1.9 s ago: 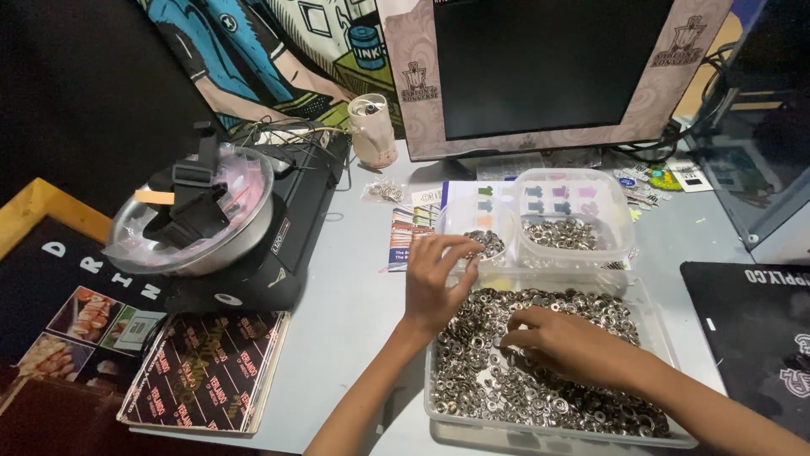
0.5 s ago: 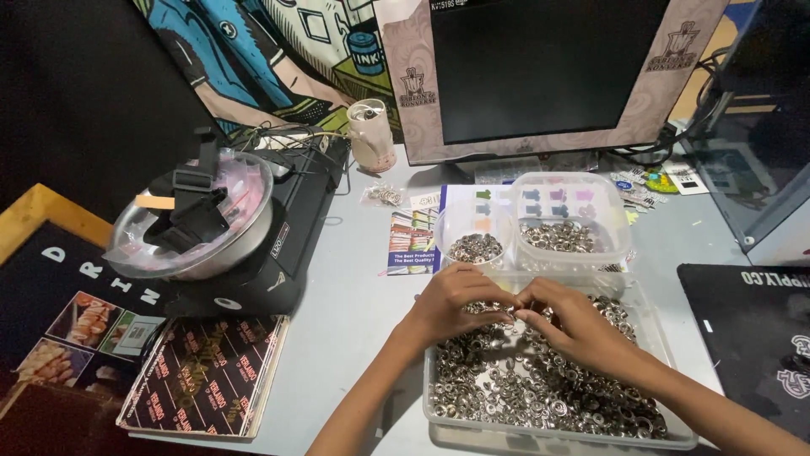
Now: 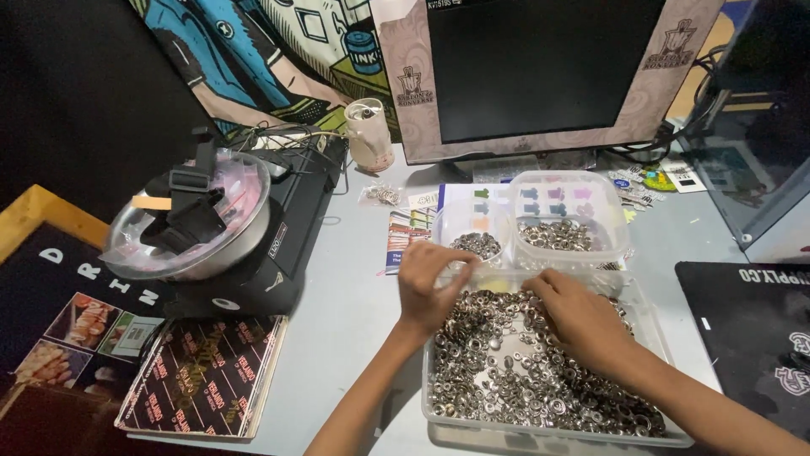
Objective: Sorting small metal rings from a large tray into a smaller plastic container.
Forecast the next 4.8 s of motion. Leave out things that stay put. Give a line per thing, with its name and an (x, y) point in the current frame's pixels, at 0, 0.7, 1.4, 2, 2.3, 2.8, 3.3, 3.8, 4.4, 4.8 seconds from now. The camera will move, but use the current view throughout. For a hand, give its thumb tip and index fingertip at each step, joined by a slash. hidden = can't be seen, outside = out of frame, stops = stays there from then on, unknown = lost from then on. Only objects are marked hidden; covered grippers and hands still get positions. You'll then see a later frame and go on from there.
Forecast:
small metal ring: (477, 260) (467, 251) (470, 253) (473, 255) (472, 255) (473, 256) (474, 257) (476, 258) (482, 262) (507, 298)
left hand: (472, 262)/(473, 261) (467, 255)/(468, 244) (471, 258)/(472, 248) (473, 260)/(475, 250) (473, 261)/(475, 250) (472, 261)/(475, 252) (473, 262)/(476, 252) (474, 264)/(478, 255) (480, 269)/(483, 262) (505, 307)/(504, 297)
right hand: (545, 310)/(531, 293) (557, 335)/(545, 339) (549, 356)/(487, 365) (543, 351)/(483, 356) (551, 336)/(530, 340) (538, 319)/(529, 301) (543, 347)/(524, 349) (547, 351)/(533, 354) (538, 350)/(533, 351) (519, 319)/(516, 317)

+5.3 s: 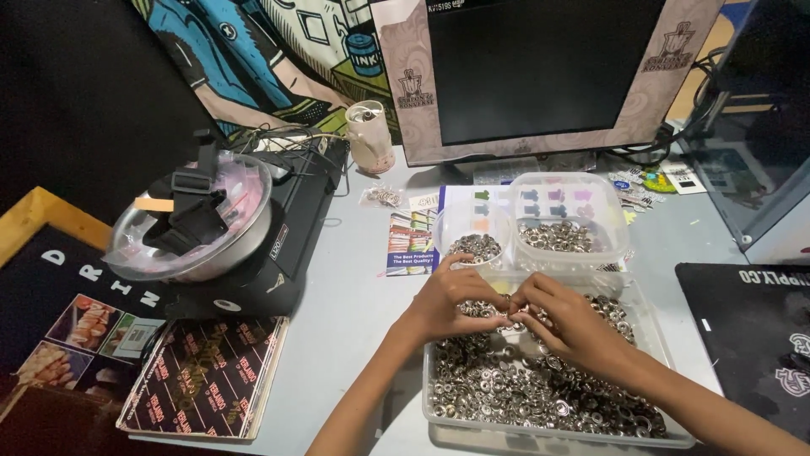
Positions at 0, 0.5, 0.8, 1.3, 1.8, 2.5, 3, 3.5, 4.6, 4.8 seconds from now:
small metal ring: (509, 313) (483, 278) (456, 246) hidden hidden hidden hidden hidden hidden hidden
small metal ring: hidden hidden hidden hidden hidden (509, 323) (510, 305) (512, 319) (582, 228) hidden
left hand: (507, 326)/(507, 313) (489, 282)/(480, 273) (459, 252)/(452, 244) (452, 249)/(447, 231) (467, 259)/(462, 250) (484, 280)/(485, 276) (505, 309)/(508, 304) (504, 324)/(510, 313) (507, 321)/(505, 316) (505, 316)/(505, 312)
right hand: (517, 320)/(512, 316) (530, 320)/(512, 306) (531, 324)/(510, 311) (533, 326)/(510, 314) (528, 315)/(511, 311) (531, 337)/(512, 335) (523, 323)/(505, 303) (521, 324)/(506, 300) (588, 237)/(581, 225) (556, 279)/(544, 269)

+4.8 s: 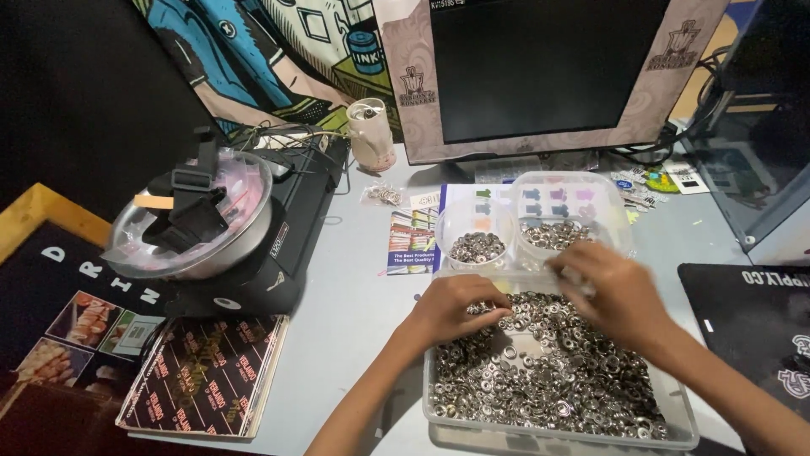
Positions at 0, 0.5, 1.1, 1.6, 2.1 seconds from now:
right hand: (559, 278)/(547, 268) (575, 375)/(574, 389) (546, 343)/(529, 326) (535, 326)/(520, 322) (522, 324)/(515, 320)

